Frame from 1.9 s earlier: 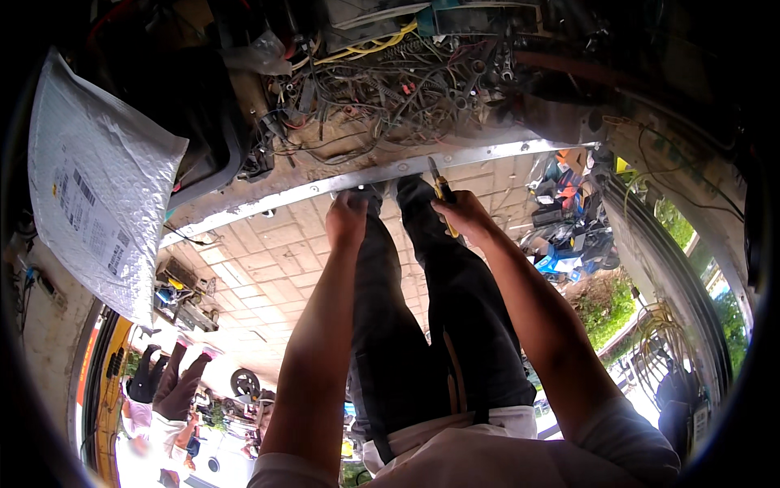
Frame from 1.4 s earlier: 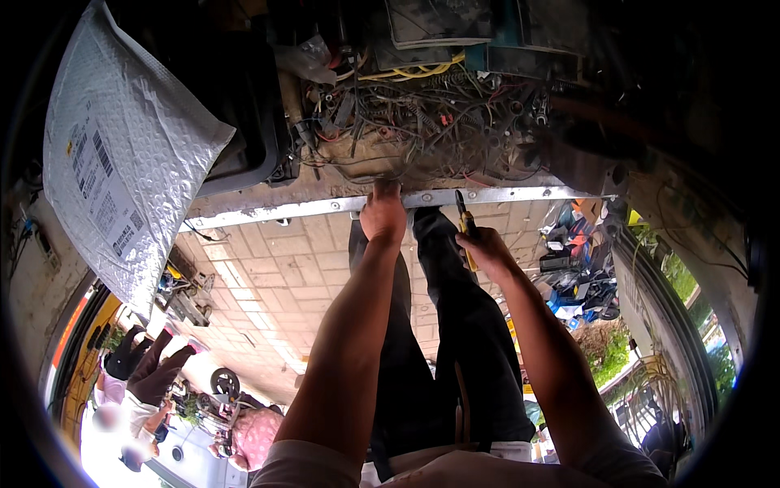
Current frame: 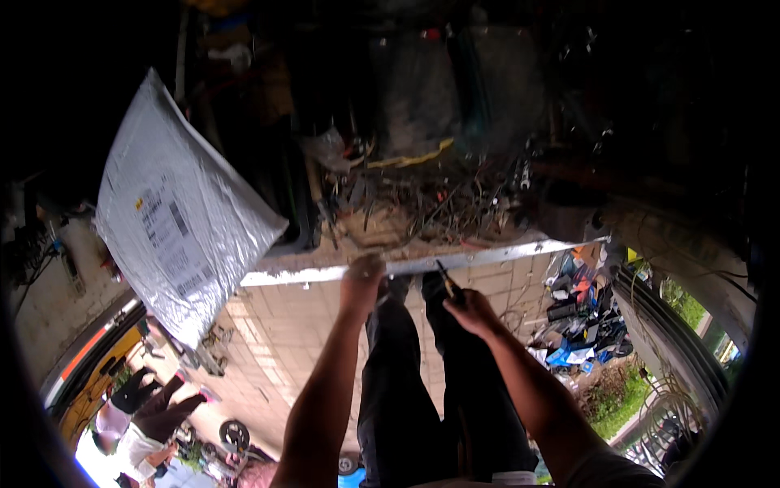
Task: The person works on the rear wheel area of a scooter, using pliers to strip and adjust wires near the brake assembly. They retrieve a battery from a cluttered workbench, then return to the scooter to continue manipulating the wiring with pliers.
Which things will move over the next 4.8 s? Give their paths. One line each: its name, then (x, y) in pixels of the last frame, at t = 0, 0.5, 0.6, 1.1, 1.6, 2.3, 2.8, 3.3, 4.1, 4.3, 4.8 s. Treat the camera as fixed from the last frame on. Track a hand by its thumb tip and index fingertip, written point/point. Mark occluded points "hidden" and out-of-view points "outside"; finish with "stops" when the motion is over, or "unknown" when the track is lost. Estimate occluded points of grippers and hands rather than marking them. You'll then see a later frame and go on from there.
yellow-handled pliers: (450, 284) (394, 232) (392, 230) stops
dusty dark green battery: (502, 88) (502, 88) (502, 88) (502, 88) (489, 92) (495, 164) (502, 325) (517, 263) hidden hidden hidden
dusty battery with red and blue terminals: (414, 93) (414, 93) (414, 93) (414, 93) (402, 90) (397, 88) (391, 81) (373, 99) (419, 92) stops
left hand: (384, 265)/(382, 260) (395, 266)/(396, 264) (392, 267)/(393, 264) (393, 250)/(390, 242) (440, 130)/(365, 96) (432, 132)/(352, 90) (427, 123)/(361, 84) (381, 97)/(346, 61) (443, 152)/(370, 98) (450, 150)/(375, 99) (457, 151)/(379, 103)
right hand: (447, 302)/(455, 295) (410, 250)/(406, 231) (406, 250)/(404, 232) (488, 131)/(547, 98) (479, 144)/(547, 99) (484, 207)/(551, 157) (497, 333)/(534, 315) (509, 274)/(528, 266) (484, 72)/(484, 69) (491, 82)/(490, 78) (473, 64)/(484, 59)

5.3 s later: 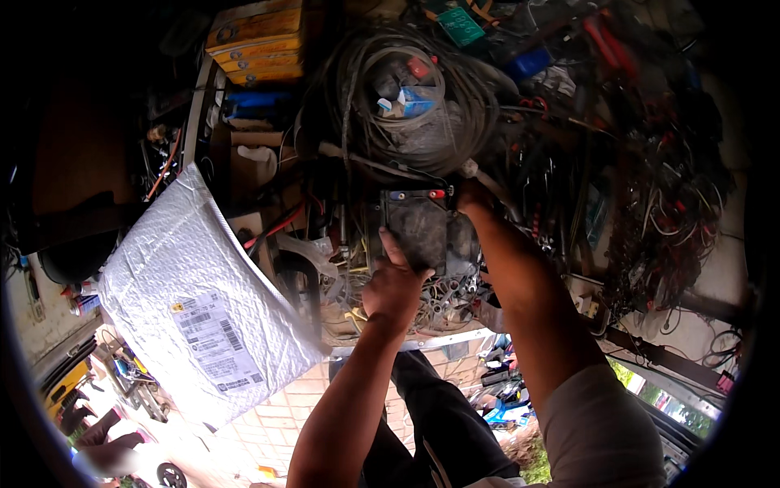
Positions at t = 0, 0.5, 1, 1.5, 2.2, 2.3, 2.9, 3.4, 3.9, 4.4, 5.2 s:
dusty battery with red and blue terminals: (416, 227) (415, 228) (420, 339) hidden hidden hidden hidden hidden hidden hidden hidden
thin wire with white connectors: hidden hidden (409, 474) outside outside outside outside hidden hidden outside outside
left hand: (431, 276)/(378, 230) (429, 271)/(374, 229) (391, 481)/(405, 457) outside outside outside outside unknown
right hand: (458, 195)/(460, 189) (484, 232)/(484, 220) (448, 472)/(435, 461) outside unknown

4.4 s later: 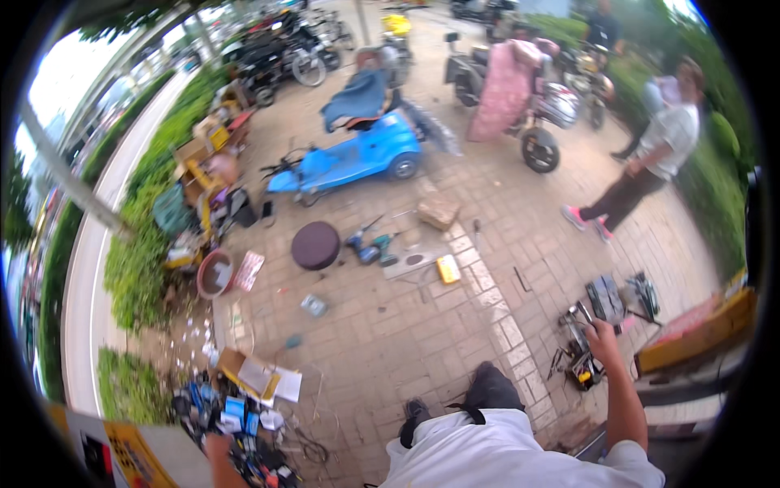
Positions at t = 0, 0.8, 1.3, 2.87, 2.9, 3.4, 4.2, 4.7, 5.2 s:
roll of black electrical tape: hidden (501, 222) (511, 134) (455, 118) (456, 122) (482, 111) hidden hidden hidden
thin wire with white connectors: (527, 259) (512, 201) (506, 123) hidden hidden hidden hidden hidden (539, 366)
left hand: (221, 445)/(207, 442) (489, 196)/(499, 201) (493, 120)/(502, 125) (445, 117)/(448, 120) (446, 121)/(449, 123) (474, 111)/(478, 114) (509, 147)/(513, 152) (531, 222)/(531, 222) (539, 361)/(536, 353)
right hand: (580, 326)/(581, 328) (520, 205)/(522, 202) (514, 135)/(517, 135) (496, 112)/(499, 113) (492, 111)/(495, 112) (449, 101)/(447, 105) (509, 137)/(508, 143) (519, 216)/(517, 219) (542, 369)/(538, 368)

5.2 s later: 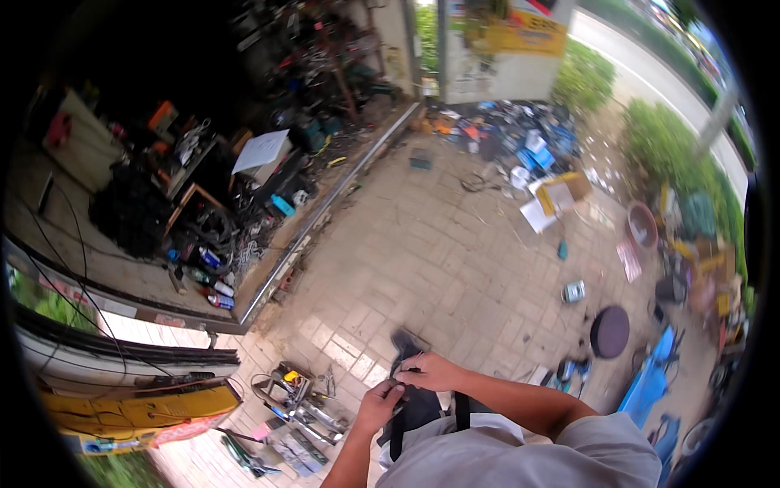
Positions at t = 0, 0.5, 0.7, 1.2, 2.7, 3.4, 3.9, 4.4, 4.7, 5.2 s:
yellow-handled pliers: (336, 161) (336, 161) (336, 161) (336, 161) outside hidden hidden hidden hidden hidden
thin wire with white connectors: (400, 381) (336, 195) (344, 164) hidden outside hidden hidden hidden hidden hidden
left hand: (401, 385)/(406, 392) (319, 262)/(324, 267) (313, 277)/(316, 281) (350, 250)/(356, 255) outside unknown
right hand: (401, 378)/(402, 378) (336, 190)/(339, 197) (346, 168)/(351, 168) (355, 171)/(359, 170) outside unknown

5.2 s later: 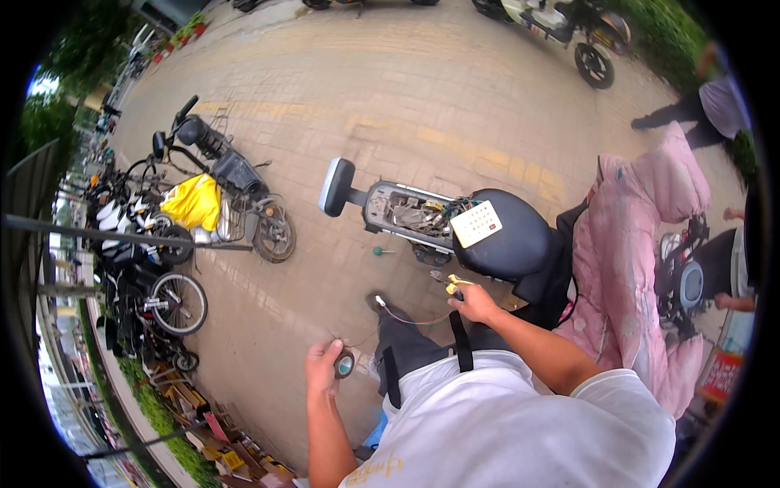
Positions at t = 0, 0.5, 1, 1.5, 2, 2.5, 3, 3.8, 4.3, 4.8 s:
yellow-handled pliers: (452, 287) (429, 297) (432, 310) (478, 294) (467, 309) (466, 299) (472, 291) (364, 245) (357, 241) (355, 232)
roll of black electrical tape: (344, 364) (362, 314) (371, 289) (396, 287) (416, 286) stops
thin wire with white connectors: (417, 322) (381, 296) (405, 302) (420, 292) (422, 293) (423, 294) (431, 289) hidden hidden hidden
electric scooter with pink quilted cover: (536, 250) (536, 250) (536, 250) (536, 250) (536, 250) (536, 250) (536, 250) (509, 234) (512, 236) (514, 243)
left hand: (340, 341)/(341, 339) (345, 279)/(347, 280) (383, 290)/(383, 289) (431, 287)/(435, 280) (443, 291)/(447, 287) (446, 293)/(448, 295) (407, 296)/(408, 294) (365, 169)/(368, 187) (370, 179)/(357, 184) (367, 175)/(357, 173)
right hand: (449, 302)/(456, 295) (416, 303)/(423, 308) (423, 309)/(424, 316) (471, 290)/(465, 294) (457, 304)/(453, 309) (458, 296)/(454, 300) (465, 285)/(459, 290) (357, 237)/(352, 231) (350, 233)/(349, 229) (346, 221)/(345, 220)

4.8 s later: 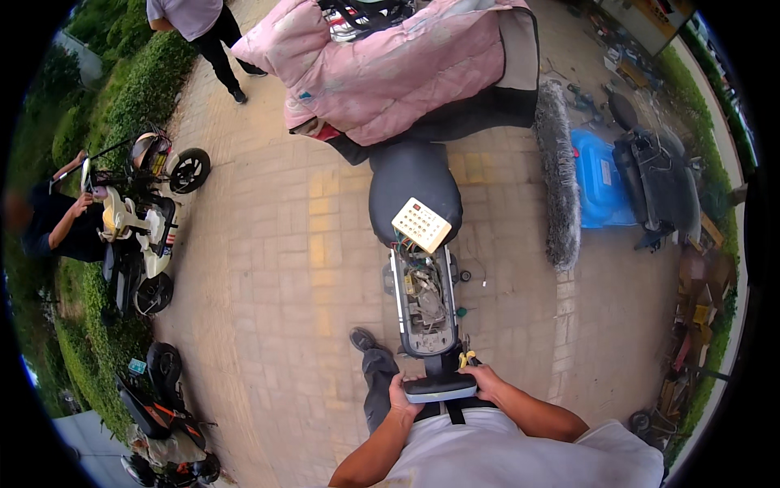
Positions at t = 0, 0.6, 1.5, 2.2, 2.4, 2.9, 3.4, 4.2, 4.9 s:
yellow-handled pliers: (468, 355) (448, 358) (536, 277) (555, 229) (548, 225) (532, 217) (518, 209) (451, 222) (446, 228)
left hand: (403, 370)/(406, 381) (383, 363)/(385, 373) (377, 419)/(385, 410) (463, 403)/(470, 395) (464, 381)/(469, 371) (504, 363)/(510, 352) (478, 302)/(479, 309) (435, 235)/(434, 235) (436, 248)/(435, 244)
right hand: (460, 370)/(458, 371) (440, 369)/(438, 371) (533, 286)/(527, 292) (549, 235)/(544, 244) (528, 226)/(535, 233) (501, 206)/(498, 205) (517, 220)/(523, 213) (457, 230)/(460, 225) (456, 227)/(452, 223)

